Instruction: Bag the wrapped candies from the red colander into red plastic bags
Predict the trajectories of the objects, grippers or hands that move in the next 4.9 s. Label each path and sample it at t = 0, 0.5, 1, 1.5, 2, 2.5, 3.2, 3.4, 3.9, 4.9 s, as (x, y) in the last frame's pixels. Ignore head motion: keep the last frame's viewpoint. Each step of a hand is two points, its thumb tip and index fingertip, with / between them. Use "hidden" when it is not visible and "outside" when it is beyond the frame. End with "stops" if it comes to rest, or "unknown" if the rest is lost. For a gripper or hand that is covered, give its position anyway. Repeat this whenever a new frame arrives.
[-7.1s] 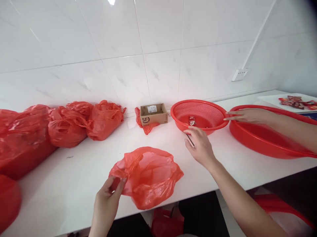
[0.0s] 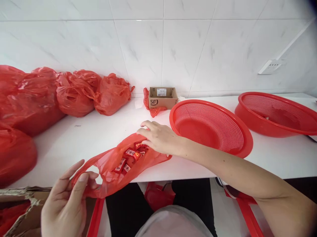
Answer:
red plastic bag: (124, 165) (127, 164) (131, 150) (138, 155) (143, 151) (154, 149) (141, 142) (142, 159) (141, 155) (145, 164)
right hand: (142, 143)/(137, 139) (170, 145)/(164, 152) (169, 95)/(163, 96) (140, 108)/(131, 113) (152, 117)/(154, 118) (145, 122)/(138, 124) (153, 115)/(155, 123) (135, 126)/(138, 130) (143, 124)/(161, 133) (141, 143)/(140, 140)

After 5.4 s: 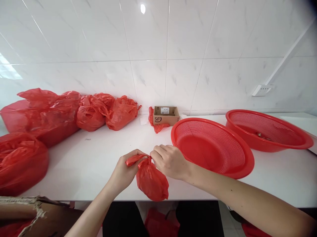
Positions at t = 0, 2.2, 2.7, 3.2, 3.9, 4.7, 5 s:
bundle of red plastic bags: (94, 112) (94, 112) (94, 112) (94, 112) (97, 111) (94, 134) (107, 144)
right hand: (156, 156)/(155, 160) (159, 187)/(153, 188) (157, 184)/(154, 189) (153, 107)/(148, 104) (155, 109)/(151, 106) (142, 171)/(144, 158) (126, 163)/(133, 148)

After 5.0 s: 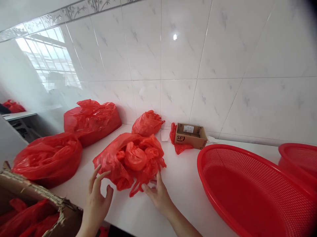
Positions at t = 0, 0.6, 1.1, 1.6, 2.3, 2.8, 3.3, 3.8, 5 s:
red plastic bag: hidden (146, 208) (178, 182) (178, 182) (178, 182) (179, 186) (179, 227) outside (176, 234)
red plastic colander: (300, 165) (300, 165) (300, 165) outside (250, 173) (252, 181) stops
bundle of red plastic bags: (130, 160) (126, 160) (118, 159) stops
handful of red and white wrapped candies: hidden hidden hidden hidden hidden (284, 188) (272, 188) stops
left hand: (109, 182)/(109, 172) (150, 170)/(149, 164) (169, 204)/(173, 187) (206, 211)/(197, 190) outside/(238, 236) (164, 199)/(163, 193) (166, 219)/outside outside/(176, 210) (144, 223)/(138, 229)
right hand: (143, 185)/(152, 167) (160, 211)/(160, 215) outside/(215, 218) outside outside outside/(295, 225) (196, 223)/(189, 194) (205, 228)/(188, 193) outside/(206, 228)

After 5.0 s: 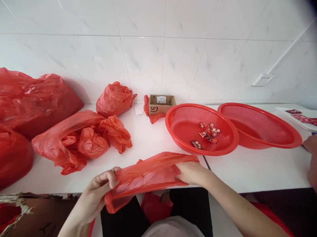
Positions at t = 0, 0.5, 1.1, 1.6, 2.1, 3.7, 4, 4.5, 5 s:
red plastic bag: (149, 176) (160, 166) (162, 170) (161, 170) (159, 172) (159, 169) (158, 167) (160, 167) (160, 169)
handful of dark and red wrapped candies: (197, 145) (197, 145) (194, 144) (198, 145) (163, 158) (160, 158) (159, 161) (156, 167) (157, 167)
handful of red wrapped candies: (207, 136) (207, 136) (207, 136) (207, 136) (207, 136) (194, 129) (157, 156) (159, 159) (160, 157)
left hand: (121, 179)/(116, 185) (128, 165)/(131, 154) (133, 168)/(132, 157) (134, 167)/(132, 157) (140, 166)/(132, 153) (138, 181)/(136, 168) (141, 171)/(139, 156) (139, 170)/(135, 155) (138, 170)/(124, 154)
right hand: (178, 175)/(174, 167) (185, 182)/(165, 167) (196, 148)/(191, 145) (188, 140)/(189, 137) (161, 164)/(163, 159) (189, 129)/(189, 126) (154, 164)/(155, 162) (161, 146)/(163, 148) (206, 143)/(203, 135)

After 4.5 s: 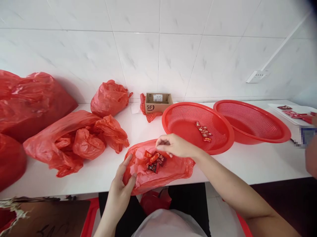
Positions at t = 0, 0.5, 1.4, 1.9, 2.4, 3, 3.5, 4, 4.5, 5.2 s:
red plastic bag: (156, 166) (156, 168) (156, 170) (156, 169) (156, 168) (152, 174) (151, 176) (134, 178) (119, 175) (138, 160)
handful of red and white wrapped candies: (204, 131) (204, 130) (194, 123) (154, 159) (143, 178) (139, 180) (139, 180) hidden hidden hidden
left hand: (135, 170)/(131, 155) (134, 170)/(121, 154) (131, 183)/(115, 165) (136, 177)/(127, 160) (134, 178)/(124, 162) (129, 183)/(119, 165) (123, 188)/(116, 179) unknown
right hand: (158, 145)/(160, 147) (202, 140)/(199, 132) (190, 126)/(190, 124) (157, 154)/(150, 152) (201, 149)/(200, 146) (174, 166)/(171, 162) (184, 190)/(186, 173) (206, 110)/(205, 116) (185, 113)/(185, 116) (175, 124)/(175, 115)

